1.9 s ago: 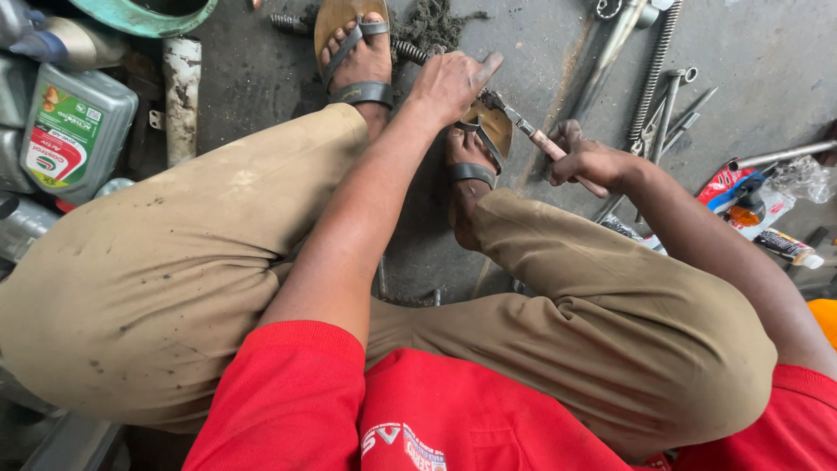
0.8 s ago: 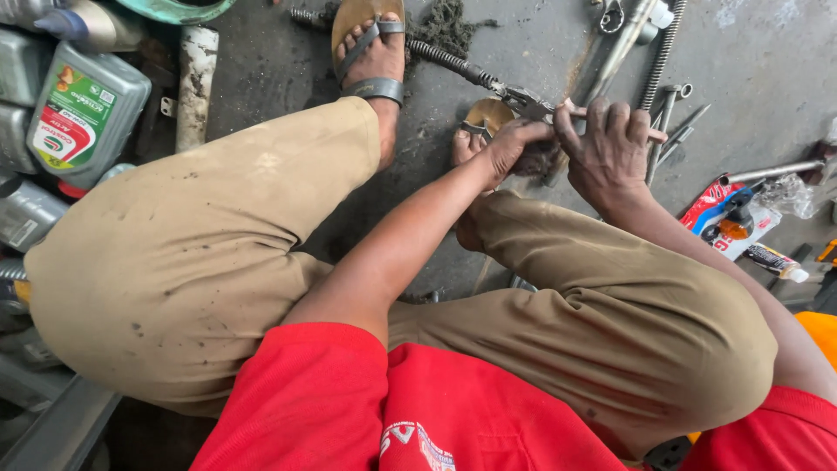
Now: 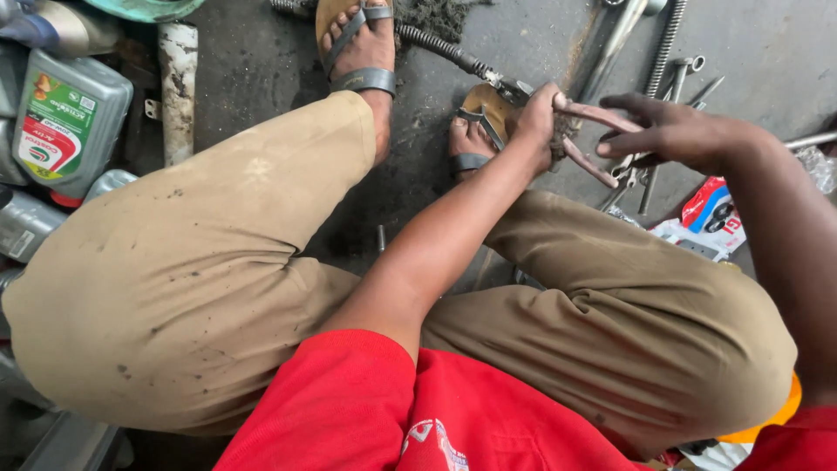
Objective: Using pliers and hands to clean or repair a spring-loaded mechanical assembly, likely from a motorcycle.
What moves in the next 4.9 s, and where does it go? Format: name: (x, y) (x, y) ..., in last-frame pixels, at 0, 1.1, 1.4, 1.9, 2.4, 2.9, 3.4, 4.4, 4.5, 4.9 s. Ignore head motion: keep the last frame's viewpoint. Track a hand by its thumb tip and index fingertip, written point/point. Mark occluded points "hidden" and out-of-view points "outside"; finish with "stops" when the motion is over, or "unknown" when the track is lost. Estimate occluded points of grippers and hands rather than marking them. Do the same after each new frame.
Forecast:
pliers with pinkish handles: (565, 120) (547, 128) (543, 132) (545, 132) (553, 137) (632, 110) (604, 133) (546, 134) (542, 132) (529, 130)
small brownish wad of rag: (562, 137) (539, 158) (531, 165) (541, 162) (544, 161) hidden hidden hidden hidden hidden
left hand: (560, 97)/(562, 106) (552, 104)/(566, 121) (552, 108)/(562, 126) (557, 112)/(564, 118) (559, 111)/(560, 125) (518, 77)/(504, 59) (495, 31)/(496, 29) (466, 69)/(502, 52) stops
right hand: (598, 156)/(607, 95) (569, 193)/(587, 120) (556, 198)/(573, 134) (561, 174)/(577, 122) (595, 153)/(542, 146) (585, 168)/(580, 150) (573, 174)/(578, 149) (567, 185)/(548, 155) (563, 184)/(543, 154) (545, 176)/(546, 162)

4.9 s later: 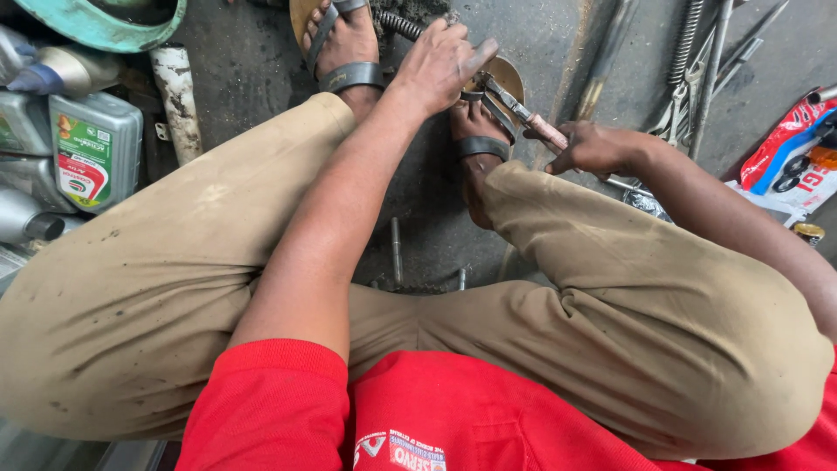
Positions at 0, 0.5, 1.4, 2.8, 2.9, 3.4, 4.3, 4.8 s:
pliers with pinkish handles: (531, 119) (530, 117) (542, 111) (527, 130) (526, 129) (520, 133) (536, 107) (556, 115)
damper rod with coil spring: (392, 22) (389, 22) (396, 30) (415, 40) (414, 40) (420, 43) (390, 33) (391, 27)
small brownish wad of rag: hidden hidden (441, 113) (458, 110) (457, 109) (456, 109) (542, 152) (557, 149)
left hand: (457, 64)/(496, 41) (455, 53)/(496, 19) (423, 68)/(415, 49) (458, 62)/(460, 62) (458, 61)/(461, 61) (455, 61)/(460, 65) (542, 75)/(569, 92) (553, 62)/(569, 84)
right hand: (549, 170)/(554, 151) (551, 176)/(534, 137) (539, 142)/(558, 95) (550, 185)/(542, 119) (543, 185)/(545, 114) (528, 168)/(533, 120) (556, 175)/(555, 89) (612, 139)/(595, 127)

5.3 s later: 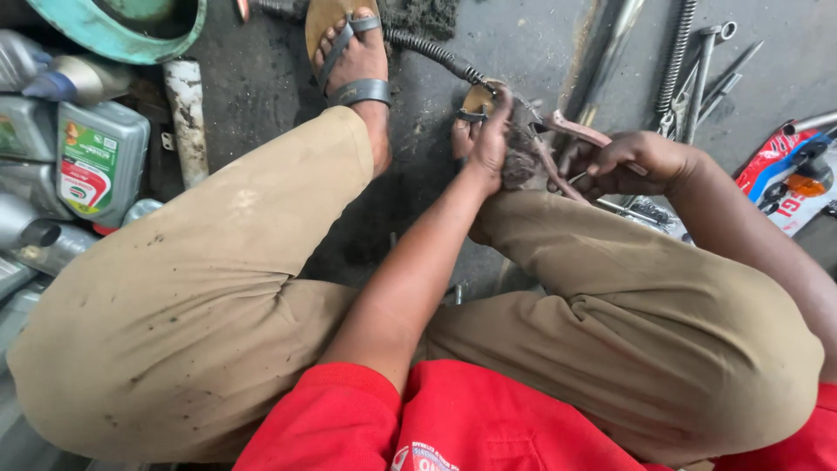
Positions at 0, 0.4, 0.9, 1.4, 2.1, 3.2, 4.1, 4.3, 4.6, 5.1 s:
pliers with pinkish handles: (547, 137) (533, 140) (462, 132) (561, 20) (598, 24) (623, 38) (651, 77) (696, 73) outside outside
damper rod with coil spring: (405, 41) (392, 36) (351, 104) outside outside outside outside outside outside outside
small brownish wad of rag: (518, 166) (447, 84) outside hidden outside hidden hidden hidden hidden hidden
dark greasy clump of cotton waste: (421, 16) (421, 16) (421, 16) (421, 16) hidden outside outside outside outside outside
left hand: (503, 92)/(524, 108) (412, 39)/(435, 54) outside unknown
right hand: (598, 166)/(564, 165) (580, 169)/(562, 171) (603, 86)/(582, 85) (619, 57)/(597, 57) (583, 27)/(592, 63) (640, 122)/(626, 80) (679, 165)/(676, 100) (714, 162)/(706, 118) (741, 288)/(759, 212) outside

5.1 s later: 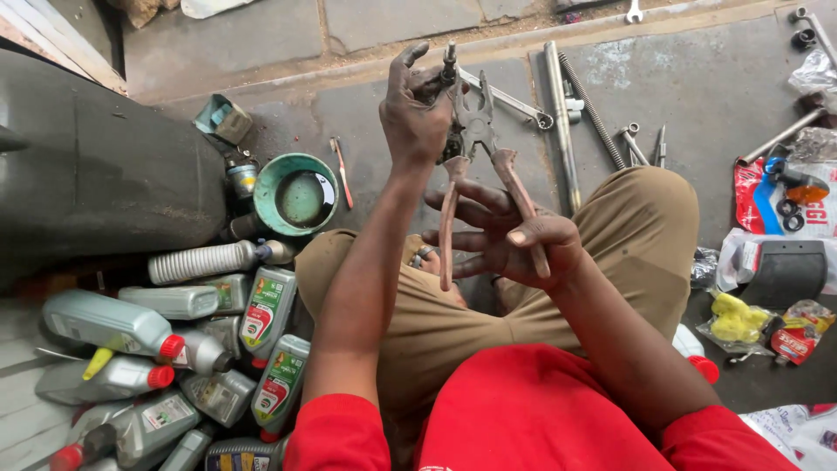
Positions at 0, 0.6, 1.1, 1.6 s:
pliers with pinkish handles: (480, 164) (447, 147) (448, 149) (462, 154)
dark greasy clump of cotton waste: (458, 137) (471, 138) (455, 153) (461, 157)
left hand: (455, 85)/(422, 45) (456, 95)/(422, 58) (455, 101)/(416, 63) (441, 94)/(424, 60)
right hand: (512, 241)/(457, 185) (480, 221)/(415, 153) (475, 214)/(419, 157) (491, 222)/(455, 191)

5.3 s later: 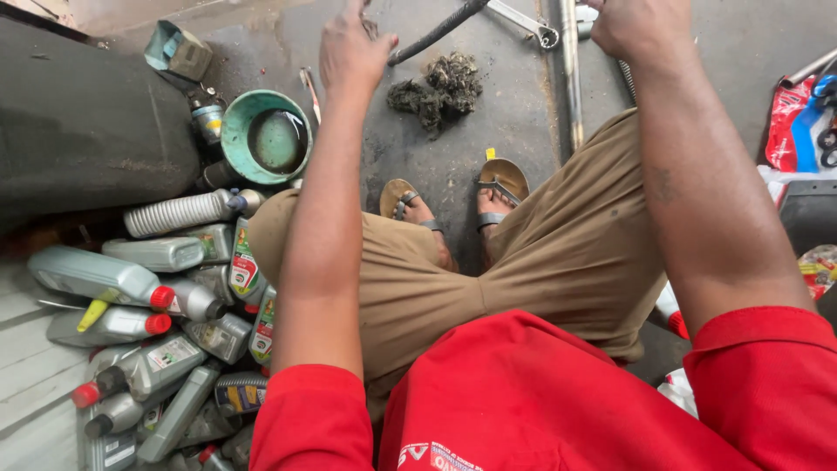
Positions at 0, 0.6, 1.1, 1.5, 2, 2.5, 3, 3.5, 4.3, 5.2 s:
pliers with pinkish handles: hidden outside outside outside outside outside (585, 71) (581, 63) (596, 71) (578, 90)
damper rod with coil spring: (442, 29) outside outside outside outside (449, 44) (459, 60) (461, 68) (464, 109) (460, 110)
dark greasy clump of cotton waste: (438, 92) (450, 64) (429, 84) (405, 47) stops
left hand: (391, 34)/(365, 22) (455, 83)/(472, 60) (437, 91)/(425, 85) (446, 28)/outside outside (442, 74)/outside (450, 79)/outside (451, 90)/(450, 16) (455, 116)/(466, 60) (459, 114)/(473, 60)
right hand: (616, 17)/(609, 10) outside outside outside outside outside/(609, 4) (581, 111)/(573, 88) (591, 96)/(585, 70) (642, 80)/(609, 76) (630, 92)/(600, 88)

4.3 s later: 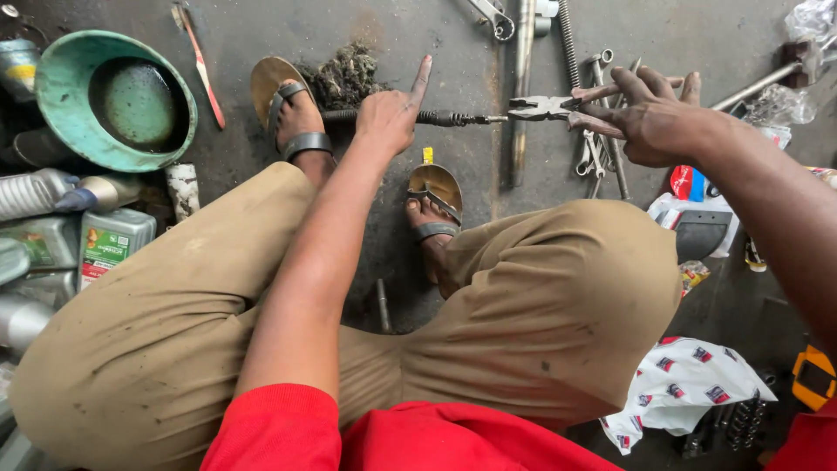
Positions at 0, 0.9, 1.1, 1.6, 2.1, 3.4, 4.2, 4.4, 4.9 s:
pliers with pinkish handles: (575, 107) (551, 123) (552, 123) (545, 131) (544, 100) (545, 138) (571, 126) (570, 133) (560, 109)
damper rod with coil spring: (412, 116) (407, 116) (414, 118) (406, 116) (391, 101) (402, 122) (409, 111) (406, 119) (391, 117)
small brownish wad of rag: hidden hidden hidden hidden (476, 163) (569, 166) (583, 144) (583, 157) (570, 153)
left hand: (400, 121)/(421, 53) (405, 120)/(431, 55) (406, 123)/(433, 59) (406, 122)/(431, 62) (482, 186)/(471, 156) (556, 115)/(584, 115) (563, 100)/(577, 100) (565, 101)/(585, 97) (555, 117)/(558, 116)
right hand: (625, 136)/(588, 117) (608, 146)/(575, 127) (595, 147)/(567, 129) (579, 158)/(567, 131) (568, 127)/(585, 112) (592, 174)/(586, 150) (661, 172)/(658, 141) (616, 138)/(611, 101) (651, 110)/(650, 50)

